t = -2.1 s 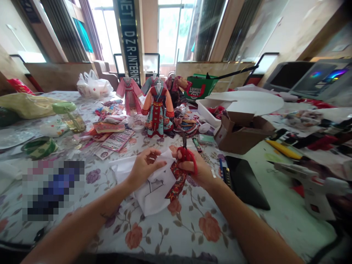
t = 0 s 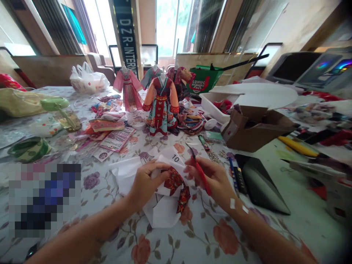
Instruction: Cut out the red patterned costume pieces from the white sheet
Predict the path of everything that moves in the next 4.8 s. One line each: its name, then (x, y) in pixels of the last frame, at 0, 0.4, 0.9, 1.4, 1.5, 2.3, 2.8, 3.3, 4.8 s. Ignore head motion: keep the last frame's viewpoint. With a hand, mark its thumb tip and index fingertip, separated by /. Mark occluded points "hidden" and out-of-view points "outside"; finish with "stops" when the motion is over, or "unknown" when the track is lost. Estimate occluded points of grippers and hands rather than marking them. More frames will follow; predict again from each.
red-handled scissors: (199, 168) (191, 194) (183, 190) (190, 187) (188, 187) (184, 186) (188, 183) (189, 186) (190, 169)
white sheet with red patterned piece: (164, 188) (158, 181) (159, 176) (159, 177) stops
left hand: (168, 170)/(171, 167) (150, 156)/(153, 151) (159, 163)/(162, 156) (163, 167)/(167, 161) (163, 166)/(166, 161) (164, 168)/(168, 163) (164, 167)/(169, 164) (165, 167)/(169, 163) (171, 179)/(176, 167)
right hand: (186, 169)/(187, 169) (179, 196)/(188, 206) (189, 194)/(188, 195) (179, 186)/(194, 192) (179, 187)/(193, 192) (182, 184)/(189, 190) (185, 182)/(192, 189) (180, 184)/(192, 193) (175, 175)/(181, 175)

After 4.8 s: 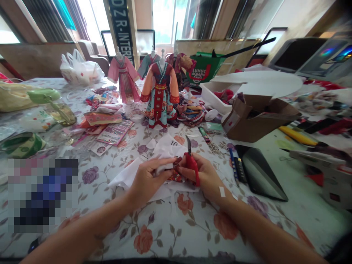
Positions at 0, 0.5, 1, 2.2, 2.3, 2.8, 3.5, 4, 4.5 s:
red-handled scissors: (191, 161) (205, 158) (195, 184) (192, 182) stops
left hand: (172, 171)/(177, 160) (168, 168)/(173, 159) (168, 165)/(170, 156) (167, 162)/(171, 159) (167, 162)/(171, 159) (167, 162)/(172, 159) (167, 162)/(172, 159) (169, 166)/(171, 156) (168, 167)/(172, 157)
right hand: (176, 167)/(182, 167) (191, 159)/(191, 165) (183, 184)/(196, 192) (189, 183)/(197, 191) (189, 183)/(197, 191) (188, 183)/(196, 191) (187, 182)/(198, 192) stops

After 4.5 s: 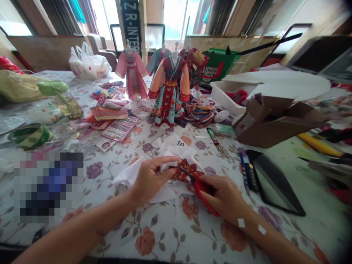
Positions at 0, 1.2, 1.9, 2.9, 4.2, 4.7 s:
right hand: (194, 185)/(207, 196) (193, 192)/(205, 198) stops

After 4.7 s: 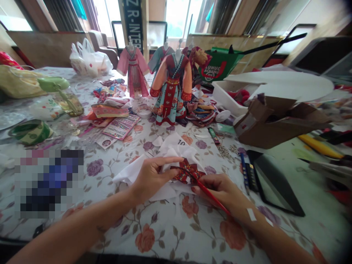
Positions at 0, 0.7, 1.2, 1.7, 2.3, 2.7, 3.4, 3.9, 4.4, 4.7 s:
red-handled scissors: (203, 188) (202, 188) (203, 188) (203, 190) (196, 183) (204, 175) (184, 196) (192, 170) (193, 181) (192, 181)
left hand: (178, 170)/(182, 159) (178, 170)/(182, 159) (178, 171)/(183, 160) (178, 172)/(183, 161) (175, 169)/(184, 156) (172, 164)/(175, 146) (170, 155)/(167, 153) (166, 156)/(169, 147) (163, 161)/(167, 151) (163, 160)/(166, 149)
right hand: (191, 191)/(207, 198) (190, 190)/(206, 198) (191, 191)/(206, 198) (190, 192)/(208, 197) (184, 186)/(197, 193) (190, 172)/(196, 184) (184, 199)/(196, 202) (180, 165)/(183, 181) (176, 183)/(187, 191) (177, 184)/(188, 192)

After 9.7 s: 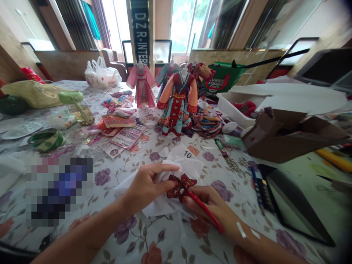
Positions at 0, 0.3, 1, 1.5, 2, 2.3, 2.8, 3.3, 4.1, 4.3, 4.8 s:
right hand: (182, 201)/(191, 208) (180, 203)/(191, 209) (180, 202)/(190, 208) (180, 203)/(196, 211) (181, 197)/(195, 211) (183, 194)/(196, 210) (182, 195)/(195, 209) (183, 194)/(195, 208) (183, 196)/(192, 207) (182, 196)/(191, 207) (181, 198)/(196, 210)

